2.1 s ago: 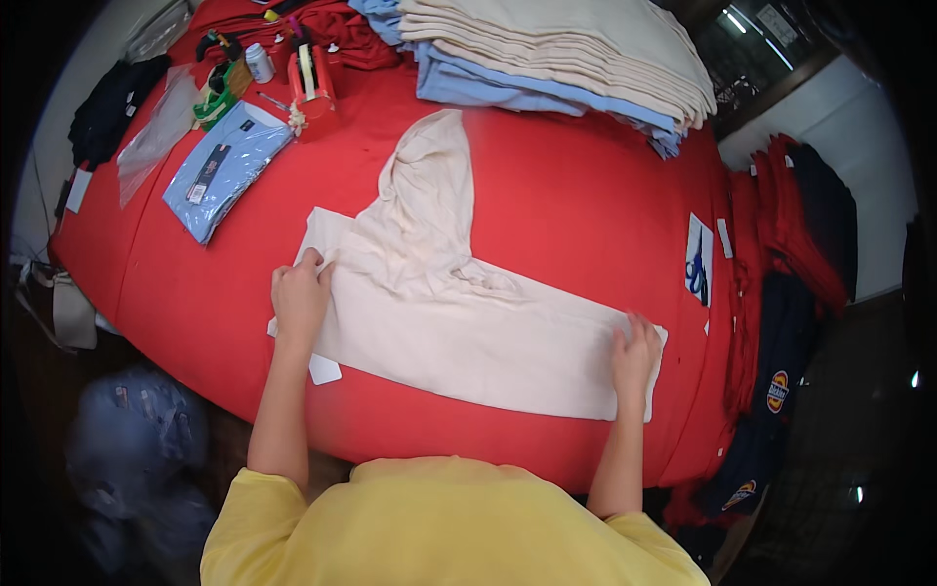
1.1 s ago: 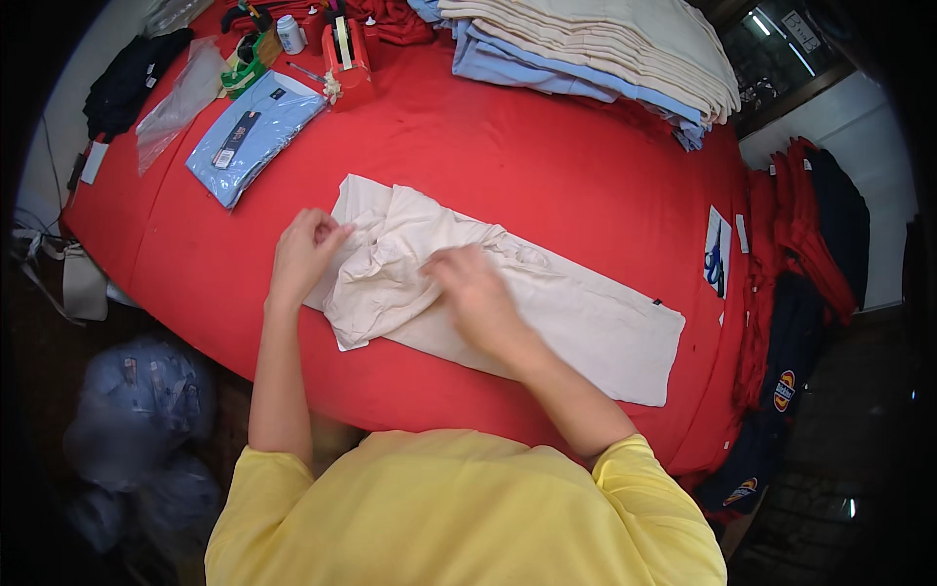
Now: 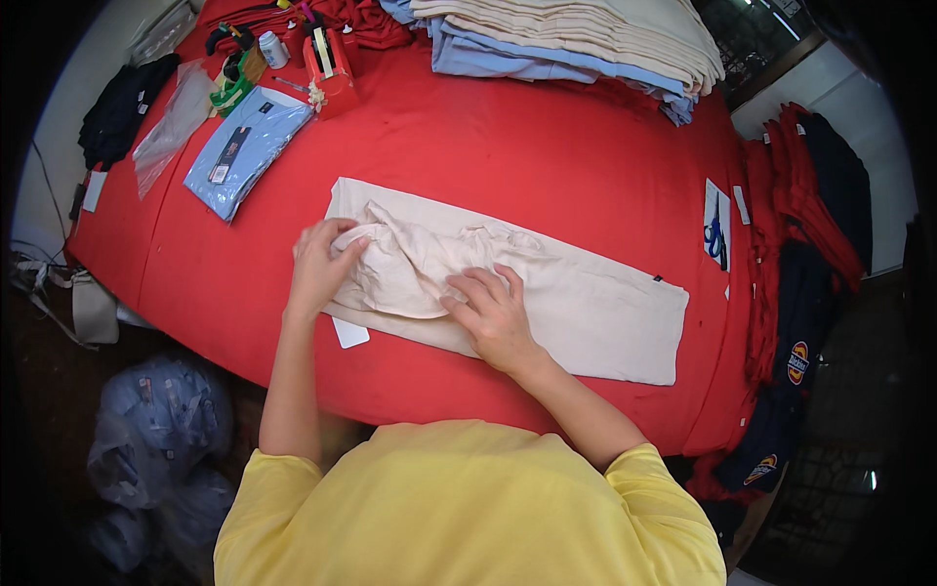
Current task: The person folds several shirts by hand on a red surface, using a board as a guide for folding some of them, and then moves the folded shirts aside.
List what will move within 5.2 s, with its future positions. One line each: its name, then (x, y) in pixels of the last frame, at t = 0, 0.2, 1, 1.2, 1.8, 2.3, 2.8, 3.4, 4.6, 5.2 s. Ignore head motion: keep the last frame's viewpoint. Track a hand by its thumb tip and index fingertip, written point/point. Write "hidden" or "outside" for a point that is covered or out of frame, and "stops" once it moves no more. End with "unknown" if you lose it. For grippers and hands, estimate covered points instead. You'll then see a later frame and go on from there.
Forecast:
cream shirt with navy hang tag: (498, 278) (493, 281) (518, 287) (527, 295) (472, 282) (467, 280) (476, 282) (460, 285) (448, 280) (454, 281)
left hand: (362, 242)/(349, 227) (393, 260)/(380, 234) (532, 300)/(536, 256) (530, 297)/(530, 258) (469, 298)/(480, 262) (564, 301)/(581, 299) (574, 293)/(582, 289) (583, 313)/(558, 298) (382, 282)/(368, 292) (387, 282)/(371, 288)
right hand: (466, 312)/(450, 299) (427, 304)/(429, 265) (658, 347)/(669, 348) (685, 330)/(692, 323) (598, 300)/(599, 297) (581, 320)/(585, 310) (594, 340)/(594, 332) (546, 367)/(551, 321) (528, 288)/(532, 282) (541, 295)/(542, 294)

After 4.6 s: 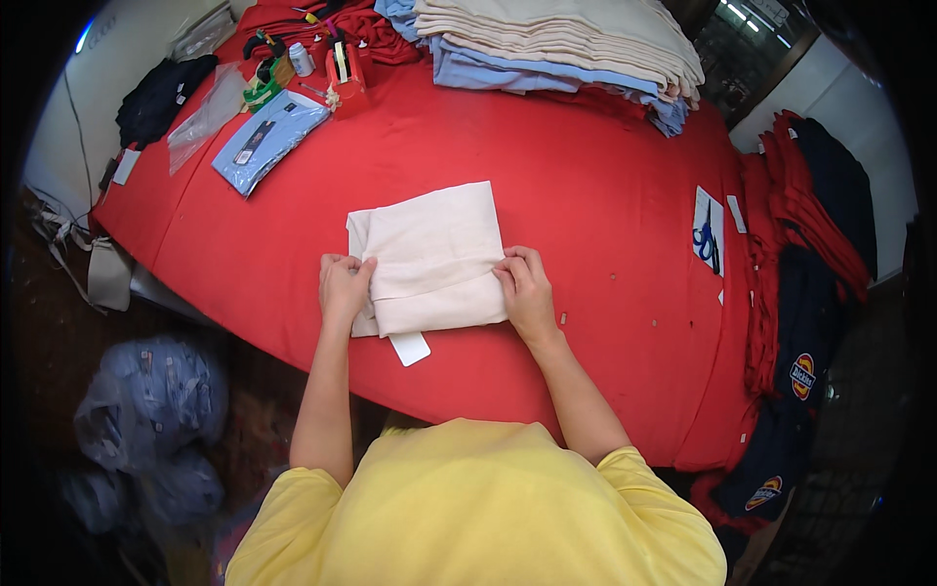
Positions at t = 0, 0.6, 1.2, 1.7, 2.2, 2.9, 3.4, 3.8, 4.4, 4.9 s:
cream shirt with navy hang tag: (430, 261) (436, 262) (435, 262) (449, 269) (464, 270) (468, 276) (467, 290) (466, 289) stops
left hand: (372, 261)/(360, 272) (376, 261)/(363, 267) (376, 264)/(362, 267) (401, 277)/(376, 258) (407, 289)/(398, 283) (402, 293)/(406, 280) (396, 299)/(396, 289) (386, 299)/(379, 305) (385, 306)/(381, 307) (384, 322)/(366, 306)
right hand: (503, 271)/(507, 264) (517, 279)/(518, 278) (559, 234)/(551, 244) (451, 253)/(463, 210) (537, 225)/(526, 204) (507, 355)/(519, 341) (486, 353)/(497, 349) (477, 364)/(479, 364) (468, 368)/(469, 368) (465, 402)/(468, 370)

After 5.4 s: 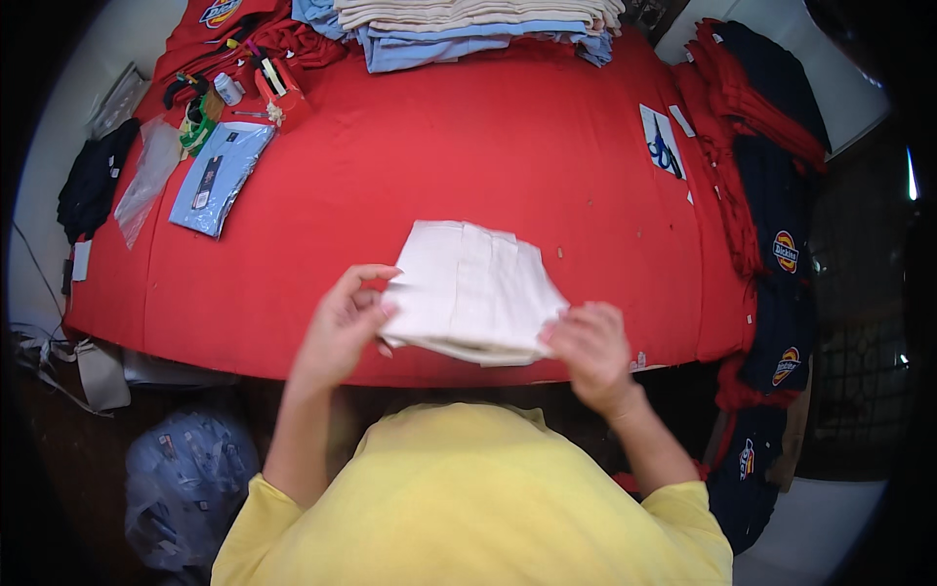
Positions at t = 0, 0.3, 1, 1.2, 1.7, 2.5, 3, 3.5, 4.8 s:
cream shirt with navy hang tag: (471, 290) (456, 277) (445, 277) (431, 277) (281, 306) (290, 219) (300, 222) (275, 229) (270, 207)
light blue shirt in plastic bag: (218, 176) (218, 176) (218, 176) (218, 176) (218, 176) (218, 176) (240, 177) (165, 271) (150, 103)
left hand: (390, 311)/(387, 280) (363, 214)/(364, 224) (392, 213)/(384, 203) (375, 234)/(376, 210) (218, 297)/(208, 259) (253, 173)/(266, 149) (192, 196)/(175, 201) (122, 298)/(118, 287) (241, 158)/(242, 148)
right hand: (562, 348)/(548, 338) (538, 199)/(546, 173) (499, 240)/(490, 202) (488, 244)/(474, 198) (341, 269)/(317, 216) (337, 192)/(332, 149) (340, 196)/(337, 155) (319, 192)/(304, 152) (299, 168)/(294, 134)

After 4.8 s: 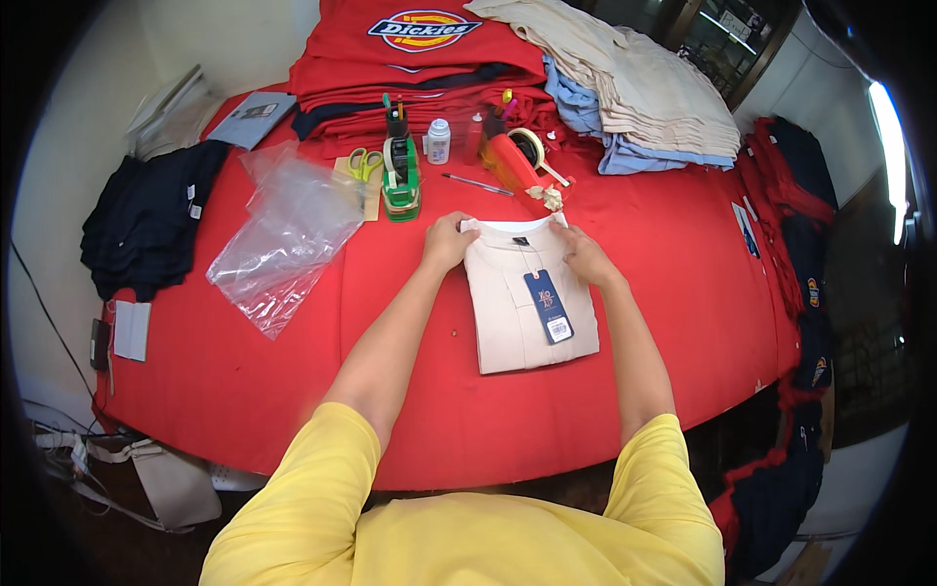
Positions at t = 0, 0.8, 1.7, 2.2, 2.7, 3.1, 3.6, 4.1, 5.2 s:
stack of white cardboard sheets: (165, 100) (165, 100) (164, 100) (162, 80) (485, 299) (711, 424) (729, 332) (763, 251) (761, 252)
cream shirt with hang tag: (622, 62) (622, 62) (622, 62) (622, 62) (622, 62) (622, 62) (622, 62) (624, 75) (638, 307)
left hand: (477, 232)/(467, 219) (206, 280)/(203, 269) (192, 290)/(192, 279) (189, 288)/(192, 282) (189, 271)/(193, 268) (590, 387)/(609, 408) (711, 353)/(700, 339) (673, 146)/(671, 135) (660, 255)/(646, 256)
right hand: (567, 259)/(553, 222) (109, 402)/(78, 381) (173, 102)/(184, 95) (161, 56)/(174, 55) (635, 414)/(607, 407) (732, 466)/(742, 458) (738, 382)/(735, 368) (768, 280)/(764, 278) (673, 229)/(667, 222)

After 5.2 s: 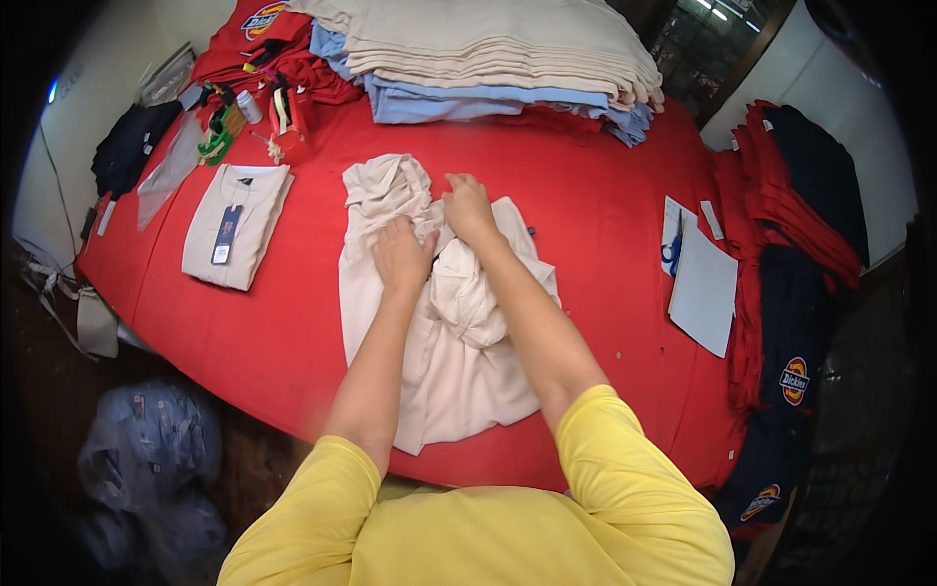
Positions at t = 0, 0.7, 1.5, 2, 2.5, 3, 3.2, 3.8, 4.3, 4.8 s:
cream shirt with hang tag: (444, 305) (464, 335) (463, 307) (457, 335) (470, 321) (472, 315) (476, 318) (417, 341) (431, 330) (427, 322)
single cardboard folding board: hidden hidden hidden hidden hidden (701, 283) (703, 281) (474, 289) (336, 314) (333, 303)
left hand: (427, 230)/(405, 229) (183, 152)/(187, 115) (329, 368)/(318, 365) (302, 397)/(296, 376) (372, 308)/(370, 283) (327, 244)/(323, 224) (342, 207)/(326, 201) (303, 309)/(299, 287) (270, 347)/(259, 342) (269, 332)/(259, 318)
right hand: (447, 195)/(445, 187) (777, 283)/(770, 285) (588, 419)/(594, 416) (608, 432)/(632, 416) (589, 256)/(598, 234) (665, 271)/(687, 265) (669, 274)/(684, 270) (570, 294)/(567, 275) (387, 267)/(382, 258) (376, 251)/(370, 240)

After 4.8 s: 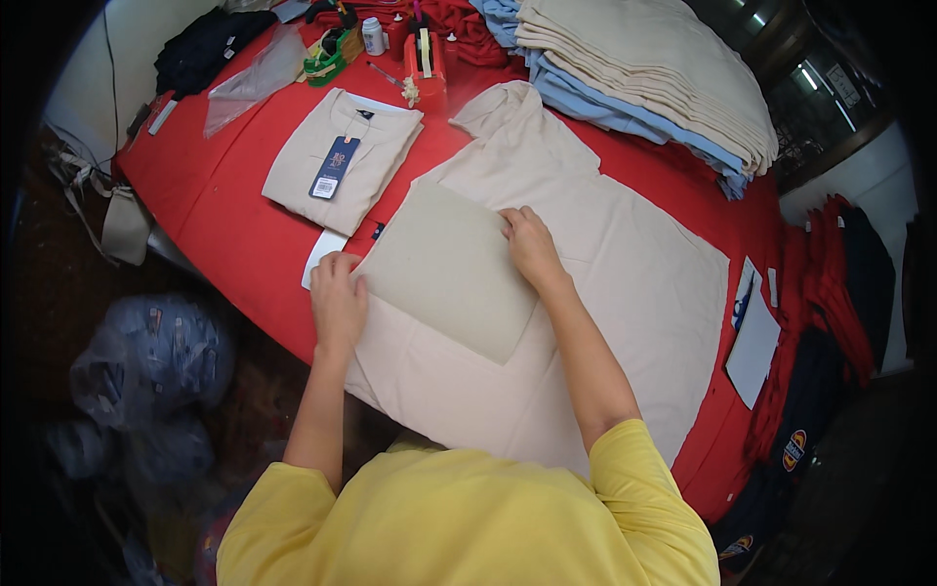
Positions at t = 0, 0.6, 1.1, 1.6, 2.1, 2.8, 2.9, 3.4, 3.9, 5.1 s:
cream shirt with hang tag: (539, 315) (541, 298) (537, 343) (549, 361) (567, 372) (556, 370) (555, 370) (542, 363) (536, 366) (537, 357)
left hand: (369, 281)/(362, 263) (462, 281)/(443, 241) (438, 269)/(416, 225) (430, 276)/(443, 250) (411, 274)/(435, 248) (416, 282)/(433, 251) (417, 285)/(432, 253) (419, 284)/(440, 264) (426, 297)/(438, 267) (425, 301)/(456, 241)
right hand: (509, 229)/(503, 216) (538, 177)/(537, 165) (433, 283)/(430, 256) (703, 319)/(706, 308) (702, 370)/(707, 359) (725, 438)/(725, 443) (685, 515)/(678, 524) (587, 371)/(594, 355) (561, 421)/(573, 407) (605, 330)/(612, 324)

